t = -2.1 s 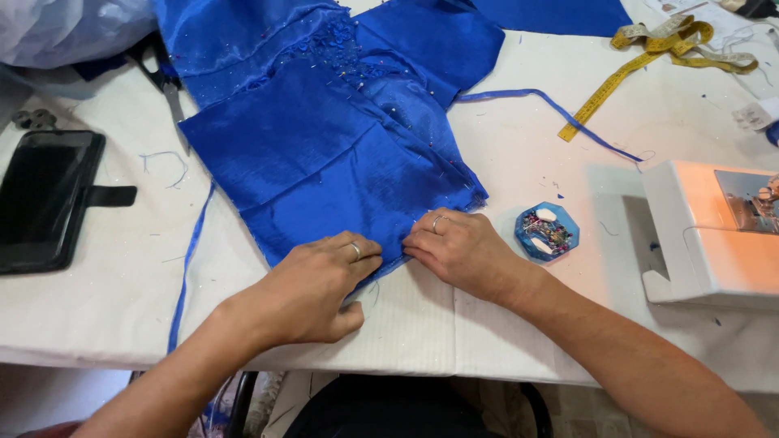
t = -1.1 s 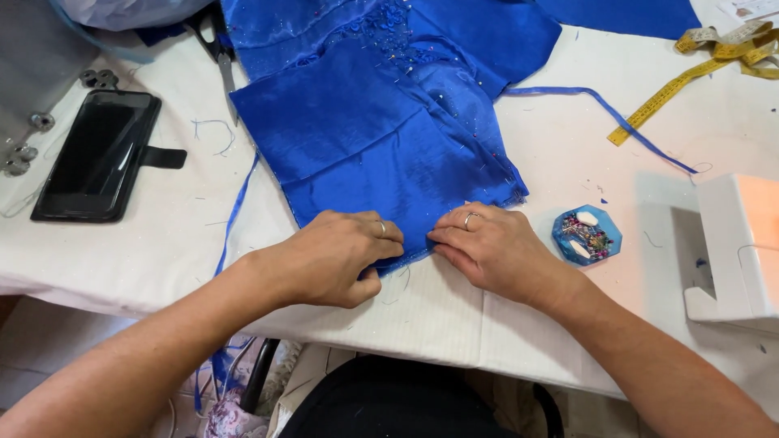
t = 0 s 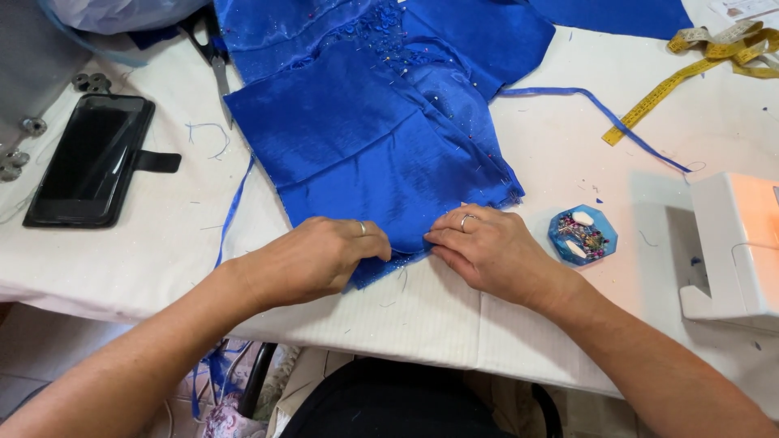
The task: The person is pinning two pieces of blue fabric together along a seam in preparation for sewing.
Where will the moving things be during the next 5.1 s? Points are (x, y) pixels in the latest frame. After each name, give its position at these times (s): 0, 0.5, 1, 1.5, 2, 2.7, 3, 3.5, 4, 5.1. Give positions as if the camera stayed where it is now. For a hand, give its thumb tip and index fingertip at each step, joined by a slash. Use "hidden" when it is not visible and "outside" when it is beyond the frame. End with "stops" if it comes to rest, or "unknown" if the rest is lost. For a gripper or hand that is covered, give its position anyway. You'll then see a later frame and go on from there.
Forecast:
left hand: (365, 242)/(391, 260) (357, 235)/(378, 255) (391, 257)/(377, 246) (388, 242)/(385, 251) (394, 225)/(403, 231) (409, 236)/(402, 240) (414, 231)/(401, 239) (413, 225)/(401, 237) (406, 227)/(408, 234) (431, 213)/(438, 207)
right hand: (432, 246)/(432, 240) (431, 246)/(433, 239) (431, 245)/(433, 240) (442, 240)/(435, 236) (445, 237)/(440, 242) (452, 212)/(446, 211) (451, 218)/(446, 216) (476, 195)/(459, 194) (497, 170)/(481, 162) (464, 233)/(471, 229)

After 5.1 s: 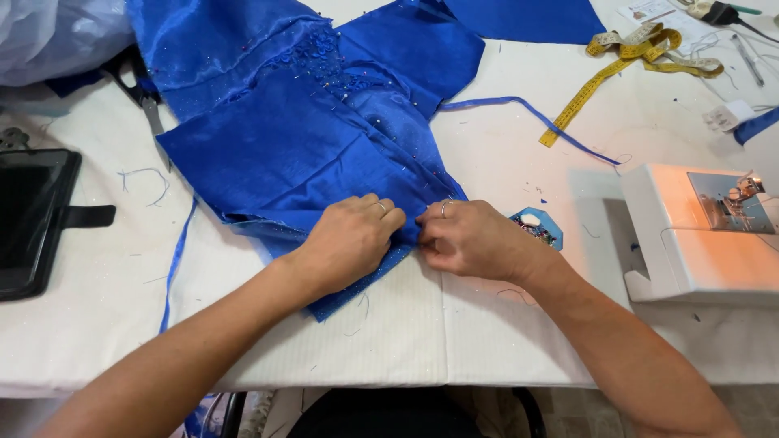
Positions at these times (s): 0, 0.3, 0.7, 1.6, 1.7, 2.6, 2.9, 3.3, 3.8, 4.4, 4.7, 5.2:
straight sewing pin: hidden hidden hidden hidden hidden hidden hidden hidden (454, 173) (417, 211) (414, 216) (409, 224)
left hand: (387, 233)/(393, 226) (393, 242)/(402, 232) (393, 237)/(401, 230) (385, 227)/(397, 230) (387, 227)/(397, 232) (398, 237)/(395, 246) (396, 242)/(405, 245) stops
right hand: (420, 250)/(426, 245) (420, 247)/(431, 245) (454, 257)/(460, 253) (429, 217)/(433, 220) (428, 217)/(432, 219) (418, 225)/(428, 217) (417, 225)/(427, 216) (417, 225)/(427, 216) (472, 178)/(454, 168) (423, 213)/(414, 205) (418, 220)/(412, 208) (411, 225)/(408, 217)

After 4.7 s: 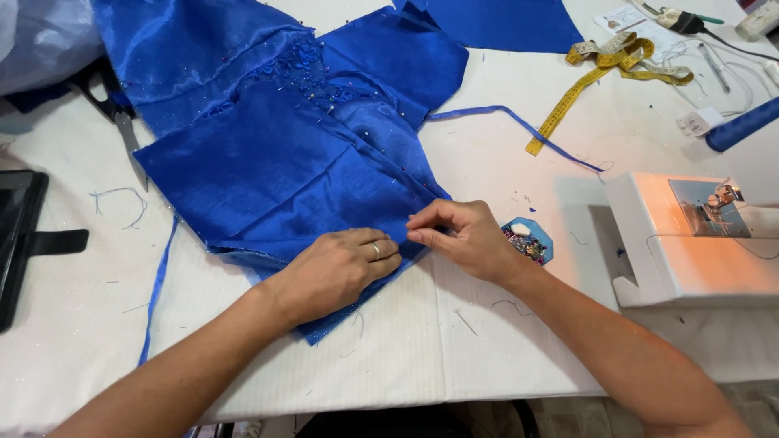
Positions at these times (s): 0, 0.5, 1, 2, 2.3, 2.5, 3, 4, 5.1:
blue satin garment pieces: (303, 156) (306, 155) (309, 157) (322, 159) (320, 157) (319, 158) (317, 159) (313, 159) (305, 156)
straight sewing pin: (408, 231) (403, 239) (402, 238) hidden hidden hidden (417, 252) (411, 258) hidden
left hand: (385, 259)/(400, 262) (385, 260)/(398, 264) (403, 283)/(395, 267) (410, 253)/(394, 253) (407, 249)/(395, 249) (406, 250)/(396, 248) (407, 249)/(397, 247) (387, 276)/(398, 263) (382, 272)/(397, 262)
right hand: (412, 235)/(405, 223) (405, 241)/(402, 233) (408, 240)/(401, 232) (410, 229)/(401, 226) (411, 225)/(401, 224) (411, 231)/(402, 228) (422, 264)/(420, 256) (463, 323)/(474, 315) (432, 201)/(416, 199)

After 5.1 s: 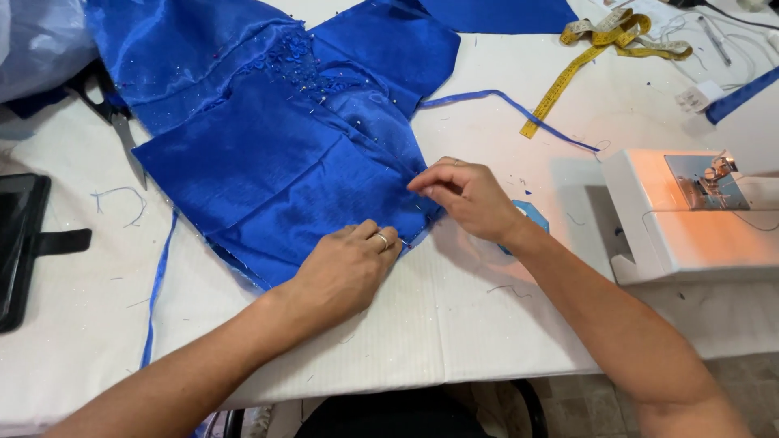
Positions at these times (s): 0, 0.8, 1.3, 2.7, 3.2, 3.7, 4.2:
blue satin garment pieces: (299, 148) (295, 152) (299, 152) (300, 162) stops
straight sewing pin: hidden hidden hidden (390, 222) (390, 215) (363, 256) (365, 254)
left hand: (380, 260)/(394, 250) (383, 261)/(398, 253) (362, 264)/(382, 253) (351, 287)/(357, 286) (348, 287)/(359, 283) (347, 297)/(353, 288) (354, 284)/(350, 281)
right hand: (426, 188)/(410, 186) (435, 189)/(446, 171) (404, 225)/(387, 225) (393, 232)/(387, 228) (390, 227)/(382, 202) (363, 259)/(360, 253) (366, 257)/(362, 252)

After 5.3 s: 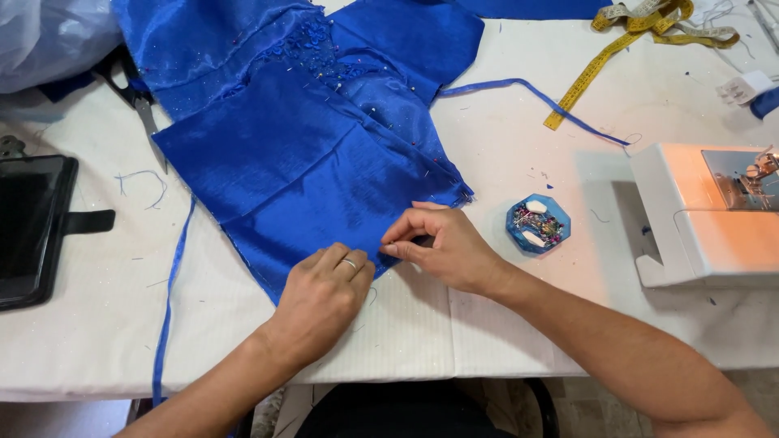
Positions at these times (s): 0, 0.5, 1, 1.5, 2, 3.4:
straight sewing pin: hidden hidden (391, 222) (396, 217) (381, 232) (375, 245)
left hand: (366, 269)/(366, 271) (368, 270)/(368, 276) (366, 286)/(367, 277) (363, 287)/(367, 279) (334, 292)/(367, 272) (353, 291)/(365, 283)
right hand: (387, 251)/(385, 245) (387, 250)/(385, 244) (396, 223)/(390, 213) (399, 220)/(396, 210) (381, 237)/(378, 224) (377, 247)/(374, 248)

